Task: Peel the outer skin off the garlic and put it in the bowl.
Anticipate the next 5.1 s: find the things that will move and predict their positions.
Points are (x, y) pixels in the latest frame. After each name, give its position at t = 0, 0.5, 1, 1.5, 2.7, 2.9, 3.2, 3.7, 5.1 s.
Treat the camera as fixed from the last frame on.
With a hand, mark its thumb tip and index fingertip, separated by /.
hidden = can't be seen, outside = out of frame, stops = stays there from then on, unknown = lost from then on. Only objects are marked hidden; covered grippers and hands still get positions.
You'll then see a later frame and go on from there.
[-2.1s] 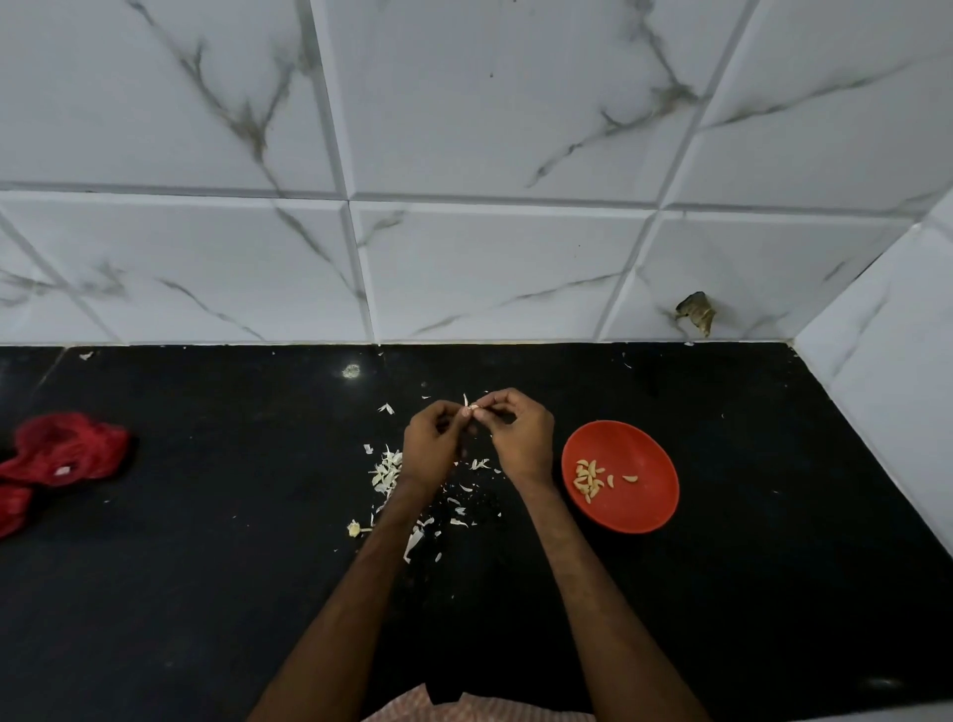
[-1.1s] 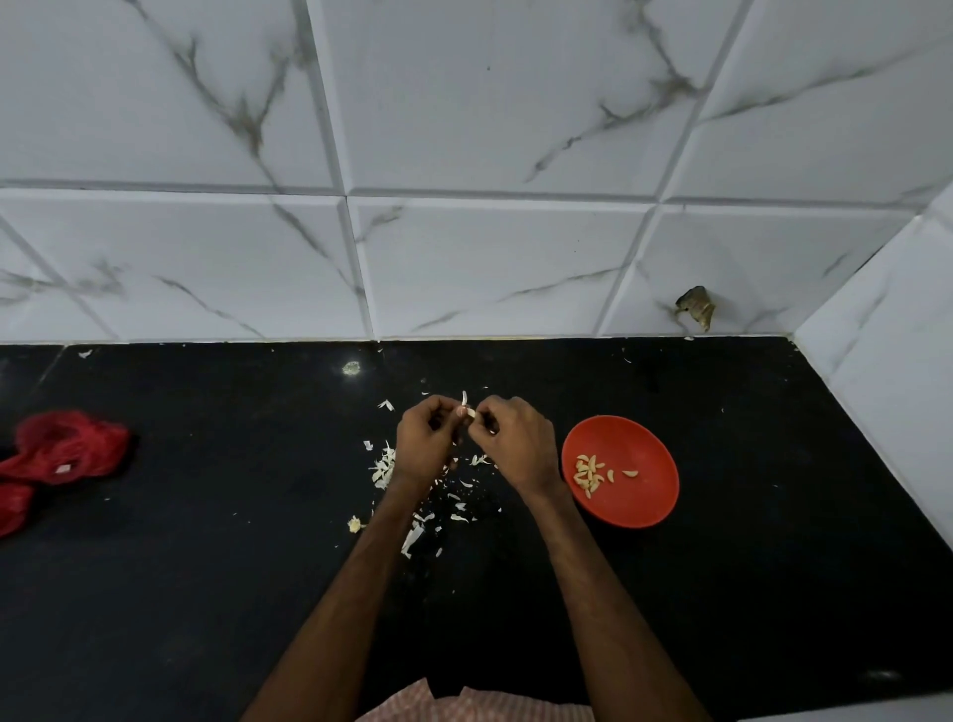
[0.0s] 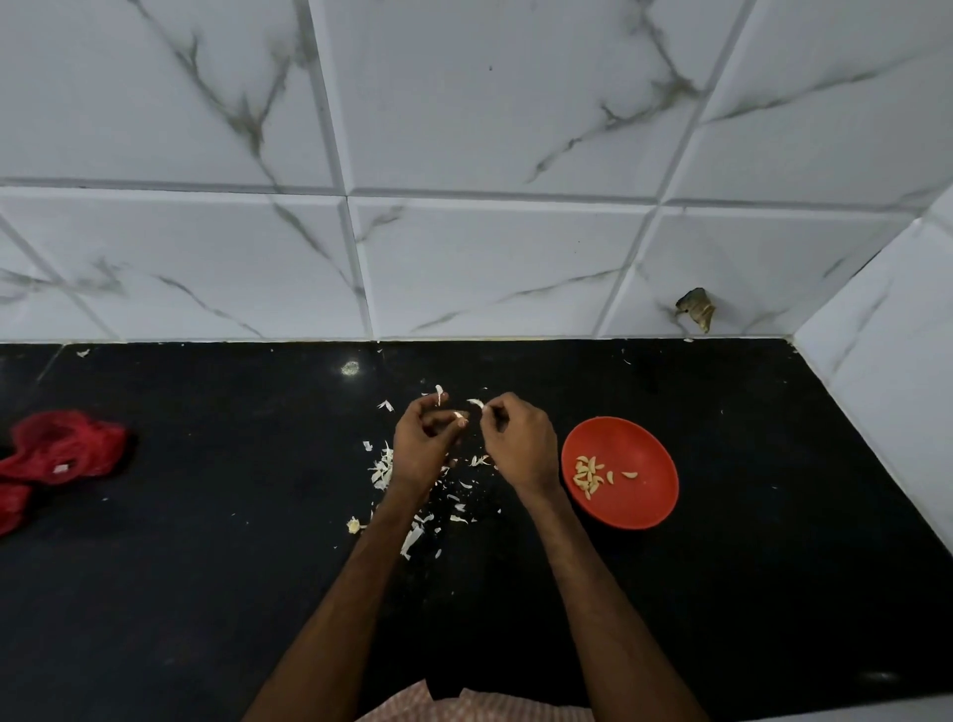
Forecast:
small garlic clove: (460, 417) (461, 432) (514, 431) hidden hidden hidden hidden hidden hidden
pile of white garlic skins: (393, 478) (393, 478) (393, 478) (393, 478) (393, 478) (393, 478) (393, 478) (393, 478) (406, 494)
left hand: (463, 423)/(446, 401) (460, 440)/(442, 418) (488, 439)/(488, 444) (489, 495)/(491, 483) (458, 620)/(452, 563) (437, 624)/(438, 584) (423, 694)/(412, 681) (404, 631)/(402, 631) (357, 494)/(357, 503)
right hand: (487, 411)/(488, 412) (485, 435)/(470, 427) (523, 432)/(517, 428) (507, 479)/(508, 447) (453, 507)/(469, 471) (460, 508)/(473, 475) (460, 513)/(476, 472) (458, 529)/(434, 522) (434, 498)/(432, 478)

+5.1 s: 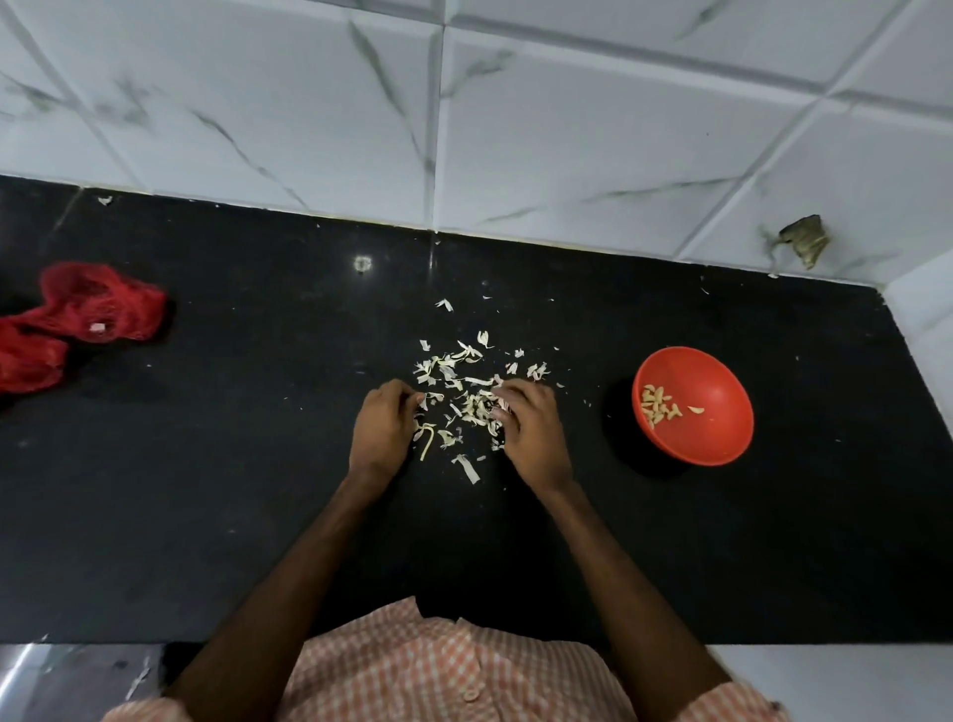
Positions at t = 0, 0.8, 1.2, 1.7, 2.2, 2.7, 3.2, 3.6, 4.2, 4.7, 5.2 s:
small garlic clove: hidden hidden (437, 340) (493, 356) (530, 355) (538, 362) (534, 352) (538, 335) (550, 335) (548, 330) (542, 336)
pile of white garlic skins: (462, 400) (468, 392) (504, 405) stops
left hand: (419, 394)/(417, 403) (456, 373)/(452, 380) (434, 345)/(431, 344) (487, 362)/(492, 361) (526, 362)/(530, 365) (544, 367)/(534, 375) (528, 352)/(535, 363) (538, 335)/(531, 348) (545, 338)/(547, 341) (540, 333)/(547, 341) (538, 339)/(543, 353)
right hand: (498, 408)/(496, 388) (489, 399)/(482, 393) (473, 337)/(471, 335) (497, 361)/(500, 363) (537, 358)/(539, 359) (536, 367)/(544, 363) (536, 358)/(538, 346) (541, 341)/(534, 339) (556, 338)/(550, 340) (556, 332)/(551, 334) (549, 341)/(550, 344)

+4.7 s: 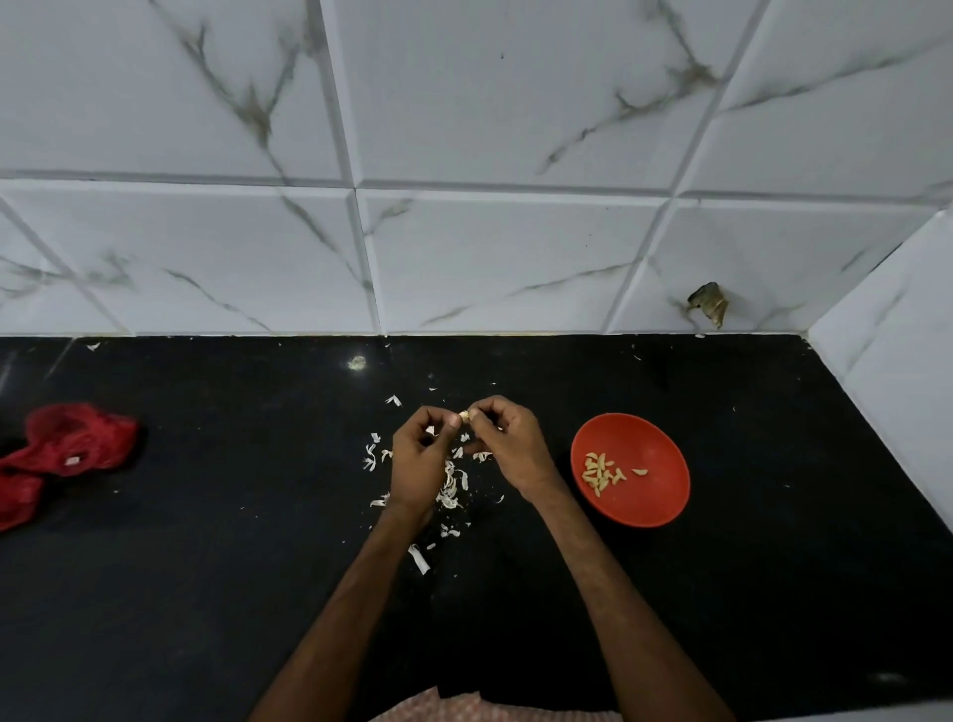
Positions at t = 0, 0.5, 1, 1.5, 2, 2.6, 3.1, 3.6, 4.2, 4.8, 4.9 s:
small garlic clove: (463, 415) (459, 422) (454, 422) (472, 427) (470, 430) (455, 424) (469, 433) (468, 432) (515, 448) (604, 496) (618, 503)
left hand: (456, 420)/(461, 426) (456, 425)/(459, 437) (447, 420)/(447, 435) (464, 426)/(467, 441) (468, 432)/(470, 445) (452, 430)/(453, 441) (461, 432)/(462, 443) (458, 430)/(461, 439) (457, 433)/(467, 441) (551, 468)/(555, 477) (550, 466)/(553, 472)
right hand: (472, 417)/(466, 419) (467, 426)/(468, 428) (467, 422)/(462, 412) (477, 420)/(469, 422) (469, 424)/(467, 423) (461, 424)/(459, 418) (473, 417)/(468, 432) (471, 423)/(459, 421) (544, 418)/(507, 422) (654, 456)/(642, 452) (652, 448)/(638, 445)

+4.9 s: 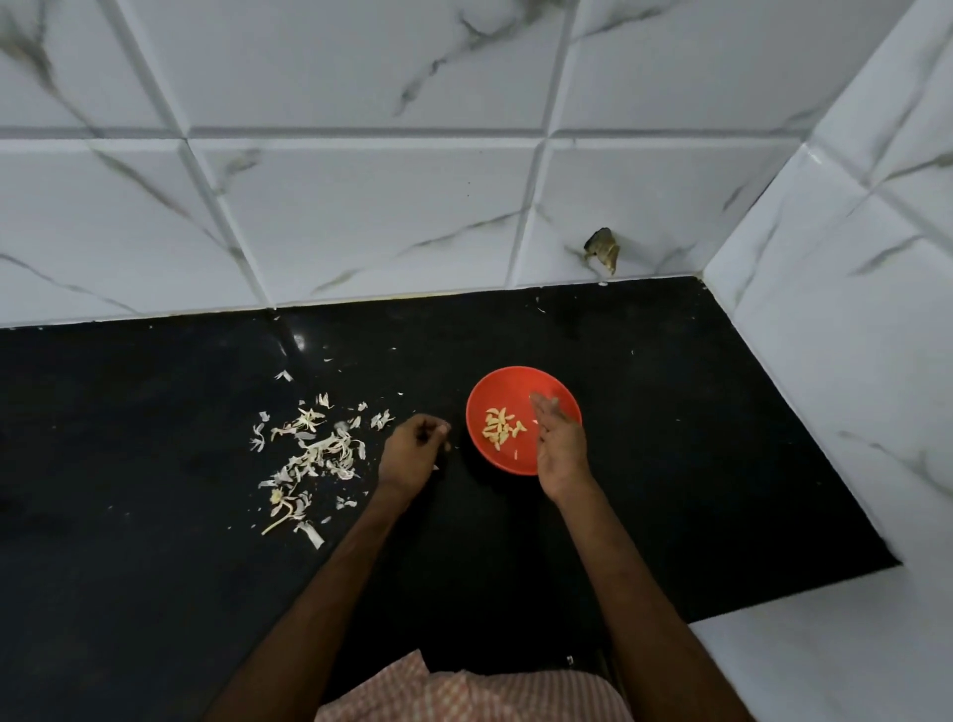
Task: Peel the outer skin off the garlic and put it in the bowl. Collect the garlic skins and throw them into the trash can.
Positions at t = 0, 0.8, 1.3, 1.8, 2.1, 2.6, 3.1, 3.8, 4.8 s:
pile of white garlic skins: (316, 459) (316, 459) (255, 456) (272, 441) (290, 443) (308, 438) (277, 425) (276, 433) (268, 438)
left hand: (443, 426)/(447, 432) (293, 522)/(232, 495) (273, 512)/(263, 466) (283, 433)/(275, 394) (304, 391)/(298, 359) (323, 358)/(326, 331) (263, 419)/(287, 396) (279, 428)/(294, 406) (196, 441)/(235, 416)
right hand: (537, 397)/(529, 396) (373, 497)/(418, 448) (315, 536)/(372, 476) (358, 453)/(407, 420) (376, 416)/(426, 392) (378, 354)/(398, 330) (375, 398)/(370, 383) (348, 427)/(385, 400) (311, 423)/(314, 419)

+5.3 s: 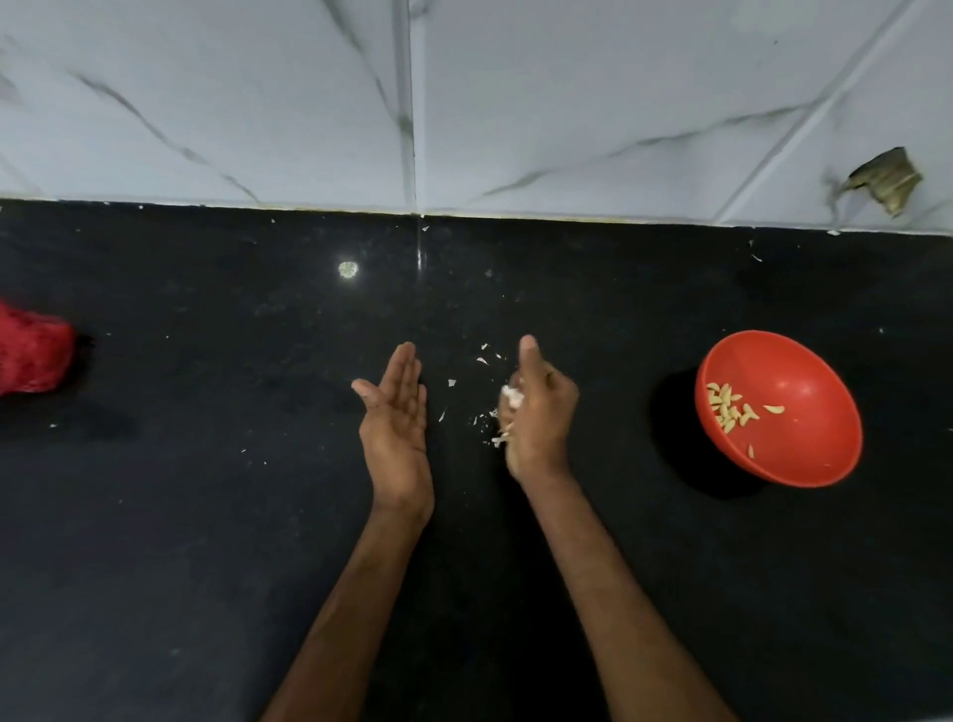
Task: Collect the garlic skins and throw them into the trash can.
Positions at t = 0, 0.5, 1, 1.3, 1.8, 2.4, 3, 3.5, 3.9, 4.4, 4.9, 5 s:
pile of white garlic skins: (512, 405) (411, 465) (408, 455) (396, 455) (270, 463) (246, 490) (253, 499) (307, 485) (306, 500) (226, 472) (186, 465) (172, 458)
left hand: (364, 379)/(415, 349) (397, 392)/(454, 381) (422, 410)/(463, 413) (392, 387)/(376, 434) (265, 404)/(240, 447) (231, 437)/(208, 480) (234, 450)/(210, 497) (288, 437)/(272, 479) (294, 442)/(276, 490) (201, 426)/(176, 445) (156, 420)/(129, 446) (140, 409)/(115, 426)
right hand: (521, 341)/(526, 389) (403, 409)/(416, 386) (426, 395)/(435, 347) (394, 422)/(439, 345) (432, 395)/(432, 351) (330, 487)/(415, 400) (435, 513)/(411, 489) (332, 481)/(320, 466) (312, 493)/(299, 494) (404, 531)/(468, 445) (356, 411)/(360, 342) (246, 459)/(264, 381)

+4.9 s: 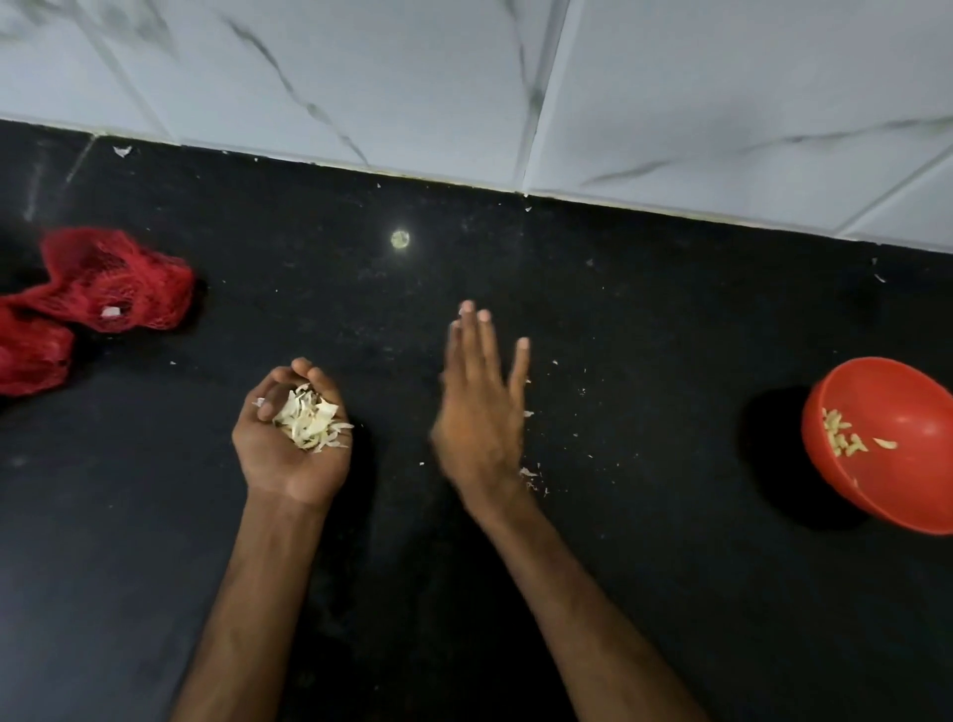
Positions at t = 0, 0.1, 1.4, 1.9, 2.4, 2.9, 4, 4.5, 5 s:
pile of white garlic skins: (310, 420) (299, 411) (363, 400) (365, 408) (395, 449) (447, 451) (372, 423) (375, 437) (409, 449)
left hand: (285, 372)/(265, 395) (273, 359)/(257, 374) (344, 352)/(329, 360) (348, 357)/(330, 379) (371, 392)/(361, 425) (438, 403)/(433, 443) (358, 366)/(342, 385) (355, 381)/(340, 416) (392, 392)/(380, 435)
right hand: (451, 386)/(465, 319) (344, 419)/(369, 346) (539, 376)/(608, 344) (470, 364)/(459, 339) (579, 446)/(554, 419) (466, 461)/(443, 457) (464, 361)/(479, 306) (445, 469)/(496, 379) (490, 377)/(481, 342)

